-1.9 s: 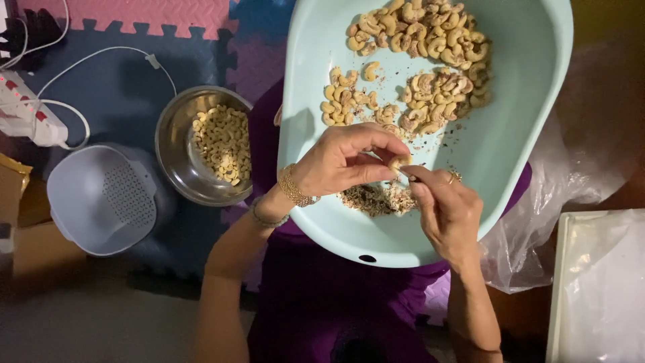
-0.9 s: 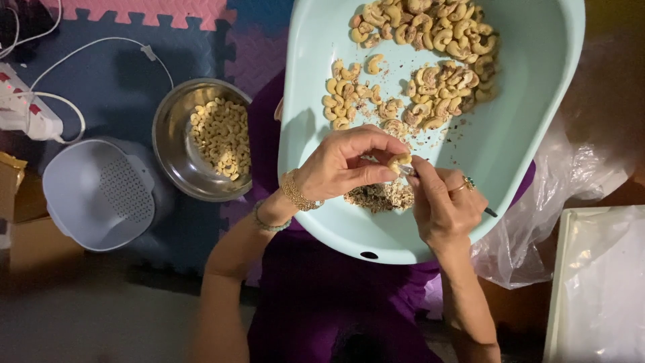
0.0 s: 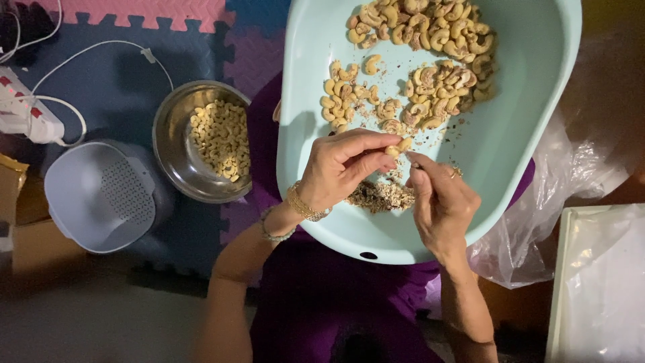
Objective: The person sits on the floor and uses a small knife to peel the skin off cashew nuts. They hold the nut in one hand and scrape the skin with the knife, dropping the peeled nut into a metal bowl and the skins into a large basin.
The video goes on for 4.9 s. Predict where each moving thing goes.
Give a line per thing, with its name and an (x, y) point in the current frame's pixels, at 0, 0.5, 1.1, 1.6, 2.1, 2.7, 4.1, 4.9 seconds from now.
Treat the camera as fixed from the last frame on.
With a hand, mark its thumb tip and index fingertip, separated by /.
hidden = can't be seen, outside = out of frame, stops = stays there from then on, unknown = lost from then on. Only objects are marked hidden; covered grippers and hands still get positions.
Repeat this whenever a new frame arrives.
small black-handled knife: (417, 165) (413, 167) (441, 186) (411, 166) (444, 187) (411, 170) (436, 181) (456, 180)
cashew nut: (398, 147) (400, 146) (394, 149) (387, 152) (397, 165) (387, 157) (404, 166) (260, 144)
left hand: (385, 162)/(398, 140) (389, 153)/(392, 143) (379, 157)/(383, 150) (382, 162)/(391, 144) (386, 174)/(397, 160) (380, 165)/(389, 149) (397, 181)/(405, 159) (262, 155)/(270, 134)
right hand: (417, 167)/(409, 155) (413, 168)/(402, 156) (414, 164)/(415, 149) (410, 168)/(407, 157) (421, 164)/(416, 153) (410, 173)/(406, 163) (416, 164)/(418, 159) (452, 157)/(445, 152)

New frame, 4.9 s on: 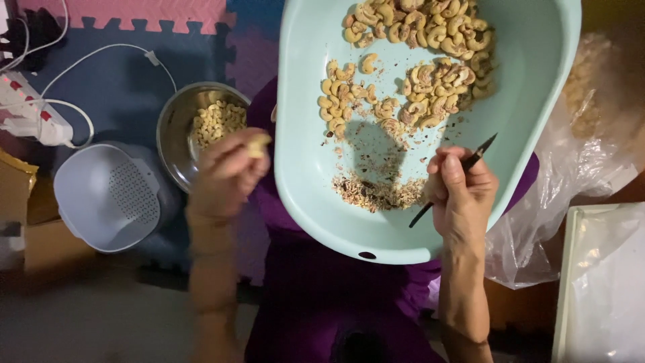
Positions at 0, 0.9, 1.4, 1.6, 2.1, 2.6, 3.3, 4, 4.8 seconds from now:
small black-handled knife: (453, 179) (445, 182) (444, 164) (438, 170) (421, 155) (416, 160) (422, 179) (413, 159) (429, 183)
cashew nut: (368, 63) (395, 118) (410, 148) (411, 149) (401, 142) (401, 143) (397, 147) (393, 144) (397, 158)
left hand: (259, 156)/(268, 135) (363, 61)/(379, 64) (402, 154)/(414, 141) (406, 161)/(414, 143) (392, 152)/(398, 136) (392, 154)/(394, 141) (390, 153)/(391, 144) (385, 159)/(385, 148) (388, 174)/(391, 158)
right hand: (450, 156)/(442, 152) (437, 162)/(428, 155) (419, 146)/(420, 138) (421, 149)/(419, 144) (422, 157)/(410, 142) (416, 162)/(409, 148) (409, 162)/(404, 150) (415, 160)/(403, 148) (415, 156)/(407, 145)

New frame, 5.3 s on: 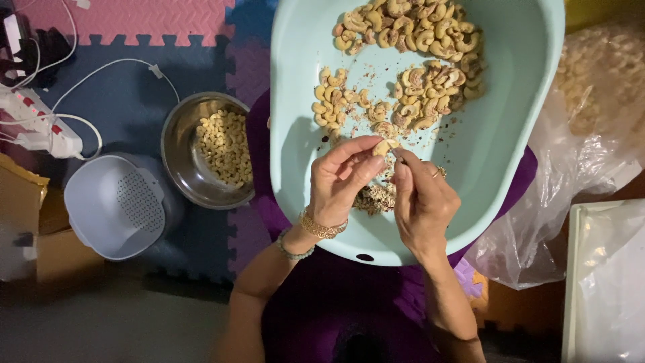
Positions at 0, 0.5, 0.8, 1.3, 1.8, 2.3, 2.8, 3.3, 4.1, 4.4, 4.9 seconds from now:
small black-handled knife: (405, 163) (417, 186) (424, 185) (412, 166) (408, 166) (404, 167) (417, 188) (416, 190) (416, 175) (413, 177) (413, 184)
cashew nut: (383, 147) (381, 152) (388, 165) (389, 154) (388, 148) (383, 150) (386, 149) (383, 151) (383, 156) (388, 162) (384, 148)
left hand: (381, 164)/(383, 141) (379, 168)/(378, 149) (382, 181)/(381, 165) (381, 162)/(391, 142) (379, 160)/(377, 146) (379, 156)/(381, 138) (378, 156)/(378, 141) (375, 160)/(375, 149) (381, 162)/(385, 142) (382, 171)/(391, 153) (373, 159)/(384, 141)
right hand: (405, 165)/(395, 155) (403, 165)/(398, 152) (405, 151)/(397, 142) (393, 156)/(391, 142) (409, 169)/(404, 150) (399, 166)/(393, 155) (399, 172)/(392, 160) (400, 173)/(393, 163) (406, 160)/(395, 151) (399, 165)/(391, 153) (401, 170)/(396, 155)

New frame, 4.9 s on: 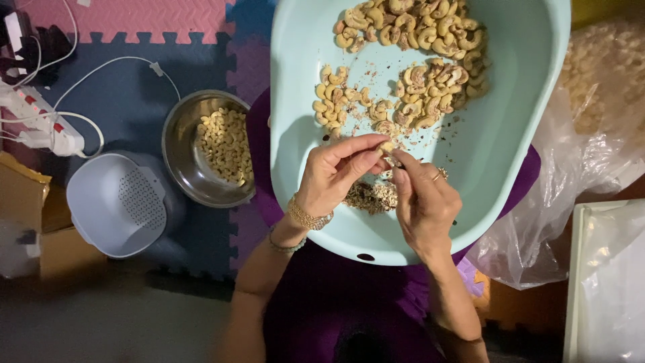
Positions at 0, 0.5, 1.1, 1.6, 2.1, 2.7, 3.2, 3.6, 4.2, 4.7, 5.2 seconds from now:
small black-handled knife: (415, 184) (418, 187) (433, 178) (413, 187) (414, 187) (414, 192) (414, 197) (433, 184) (425, 172) (423, 165) (443, 158)
cashew nut: (386, 147) (387, 148) (386, 160) (380, 150) (376, 156) (375, 152) (373, 152) (273, 182) hidden hidden hidden
left hand: (375, 158)/(386, 140) (380, 162)/(384, 146) (378, 174)/(386, 164) (371, 160)/(378, 149) (367, 166)/(375, 154) (367, 165)/(371, 153) (364, 163)/(368, 154) (273, 188)/(266, 169) (317, 93)/(323, 78) (385, 1)/(386, 15) (418, 86)/(424, 71)
right hand: (403, 169)/(397, 154) (398, 172)/(397, 156) (414, 149)/(410, 139) (399, 170)/(393, 159) (394, 166)/(390, 155) (395, 173)/(389, 161) (389, 173)/(384, 158) (419, 155)/(411, 145) (413, 153)/(409, 142) (416, 151)/(409, 138) (446, 148)/(437, 135)

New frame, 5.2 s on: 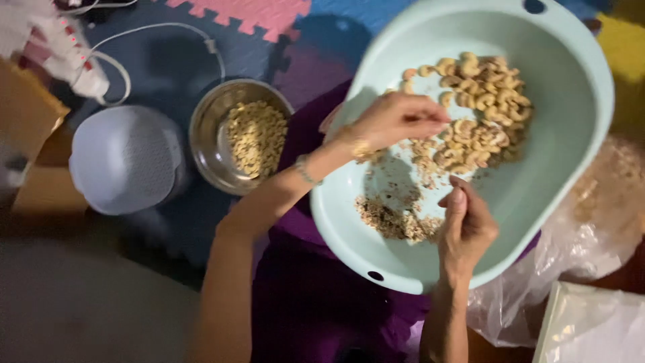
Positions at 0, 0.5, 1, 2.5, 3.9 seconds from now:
small black-handled knife: (455, 198) (426, 190) (423, 194) (444, 218) (436, 217)
cashew nut: hidden (416, 170) (416, 170) (410, 185) (408, 185)
left hand: (443, 131)/(449, 118) (409, 174)/(428, 157) (410, 180)/(430, 152) (405, 196)/(416, 173) (406, 200)/(415, 175)
right hand: (459, 189)/(452, 176) (428, 190)/(420, 178) (421, 193)/(413, 182) (425, 198)/(426, 186) (418, 199)/(413, 190)

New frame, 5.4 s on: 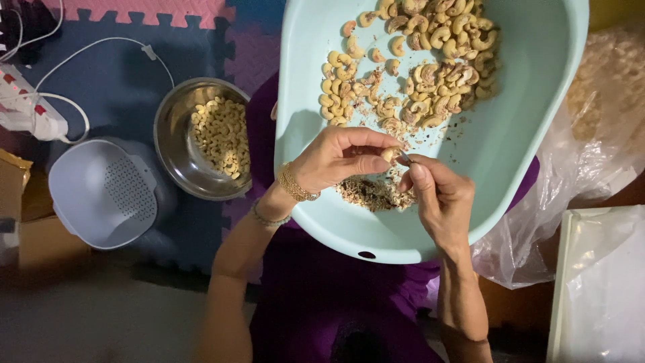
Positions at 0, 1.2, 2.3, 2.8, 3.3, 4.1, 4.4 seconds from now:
small black-handled knife: (410, 165) (408, 163) (411, 169) (430, 185) (439, 186) (422, 186) (432, 167)
cashew nut: (391, 154) (391, 152) (391, 150) (388, 152) (389, 156) (388, 170) (395, 150)
left hand: (384, 167)/(401, 149) (388, 166)/(402, 142) (383, 163)/(402, 140) (378, 161)/(399, 144) (378, 163)/(398, 147) (387, 184)/(390, 161) (387, 166)/(400, 140)
right hand: (414, 163)/(398, 159) (409, 162)/(396, 159) (410, 166)/(400, 157) (404, 171)/(403, 159) (409, 163)/(415, 153) (398, 164)/(396, 160) (430, 170)/(420, 147)

